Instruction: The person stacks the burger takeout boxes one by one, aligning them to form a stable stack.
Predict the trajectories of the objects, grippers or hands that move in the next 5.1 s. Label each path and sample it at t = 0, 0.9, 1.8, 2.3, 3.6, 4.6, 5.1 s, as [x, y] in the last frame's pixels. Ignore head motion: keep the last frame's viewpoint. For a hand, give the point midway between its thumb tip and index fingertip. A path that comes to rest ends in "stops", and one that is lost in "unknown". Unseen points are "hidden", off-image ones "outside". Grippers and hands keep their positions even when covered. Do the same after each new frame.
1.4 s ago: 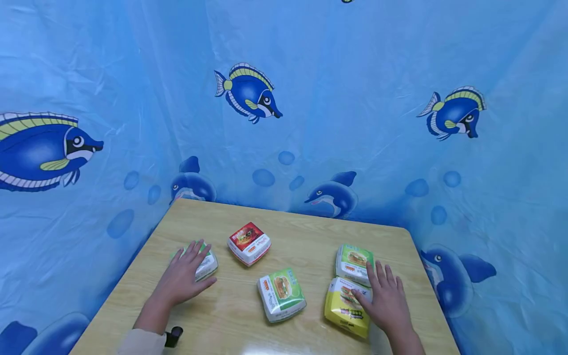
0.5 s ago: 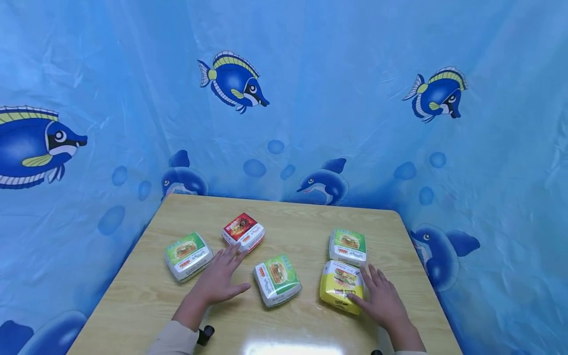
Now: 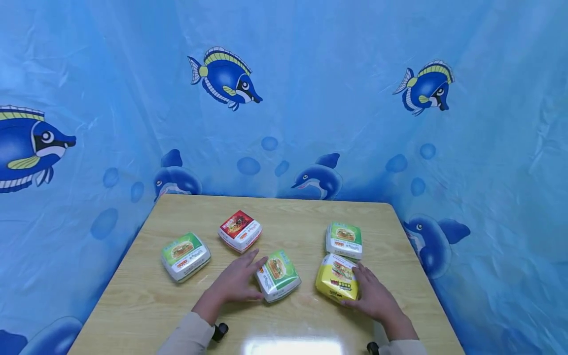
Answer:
green and white burger box: [278, 276] [279, 271] [281, 271] [281, 270] [284, 266] hidden hidden
yellow burger box: [338, 278] [336, 275] [331, 284] [329, 286] [334, 276] [334, 281] [333, 282]
left hand: [271, 279] [274, 276] [279, 275] [280, 272] [284, 268] unknown
right hand: [352, 285] [335, 279] [332, 289] [329, 287] [333, 276] stops

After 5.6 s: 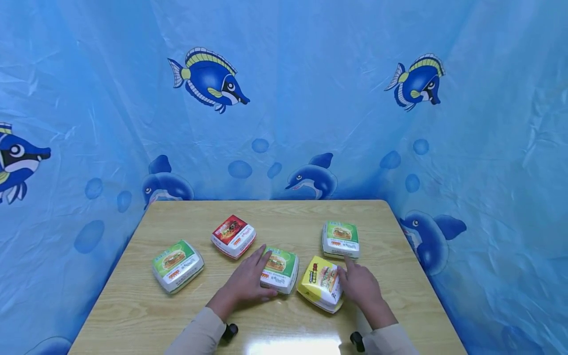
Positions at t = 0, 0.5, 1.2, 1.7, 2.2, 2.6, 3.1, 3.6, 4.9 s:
yellow burger box: [322, 284] [323, 279] [326, 275] [323, 264] [321, 265] [320, 265] [320, 257] [317, 251] [280, 251]
right hand: [347, 262] [341, 273] [334, 281] [331, 264] [328, 269] [332, 270] [334, 258] [332, 252] [293, 253]

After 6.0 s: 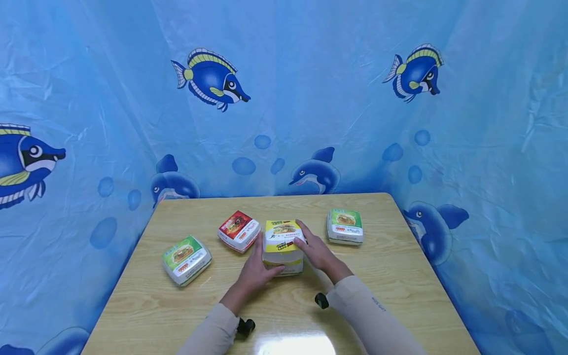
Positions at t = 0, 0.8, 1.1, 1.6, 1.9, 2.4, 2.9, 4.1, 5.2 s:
right hand: [299, 228] [301, 230] [301, 230] [295, 237] [294, 234] [290, 236] stops

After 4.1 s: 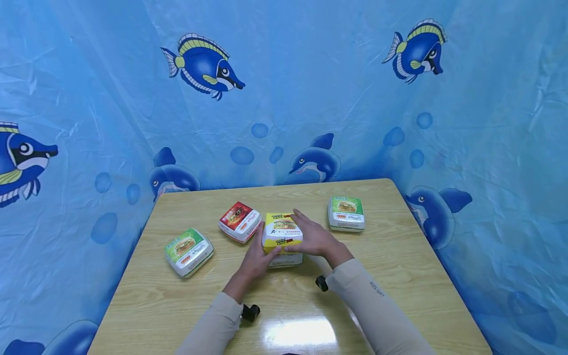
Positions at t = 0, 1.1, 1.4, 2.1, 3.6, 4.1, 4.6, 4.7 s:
green and white burger box: [287, 260] [286, 263] [286, 264] hidden [287, 247] stops
right hand: [291, 231] [291, 230] [289, 234] [292, 241] [304, 230] stops

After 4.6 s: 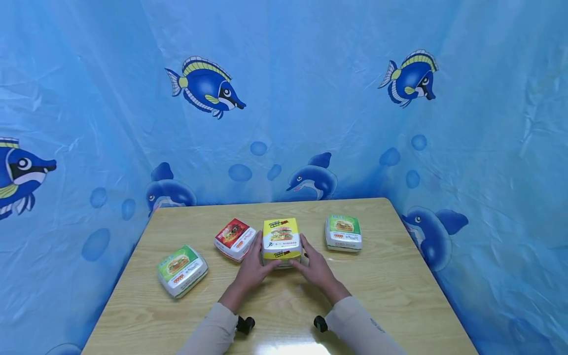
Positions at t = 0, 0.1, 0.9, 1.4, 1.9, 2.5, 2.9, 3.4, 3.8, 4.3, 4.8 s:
right hand: [300, 246] [300, 246] [327, 243] [347, 233] [350, 232] [349, 236] [347, 239] [347, 237] [347, 234] [348, 237] [350, 232]

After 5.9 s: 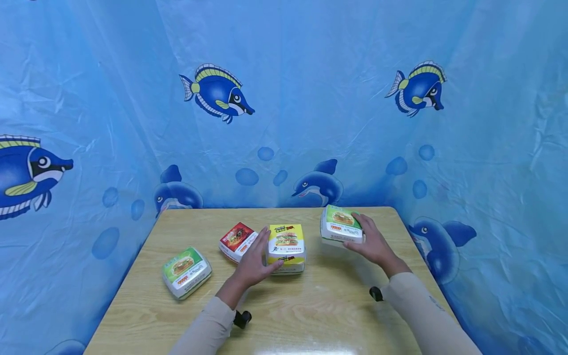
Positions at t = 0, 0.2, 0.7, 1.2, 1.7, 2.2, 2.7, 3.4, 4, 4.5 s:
green and white burger box: [342, 225] [338, 224] [328, 222] [321, 224] [312, 225] [300, 228] [292, 231] [288, 231] stops
right hand: [352, 227] [349, 227] [339, 225] [331, 227] [323, 228] [310, 229] [303, 231] [298, 231] [299, 232] [303, 239]

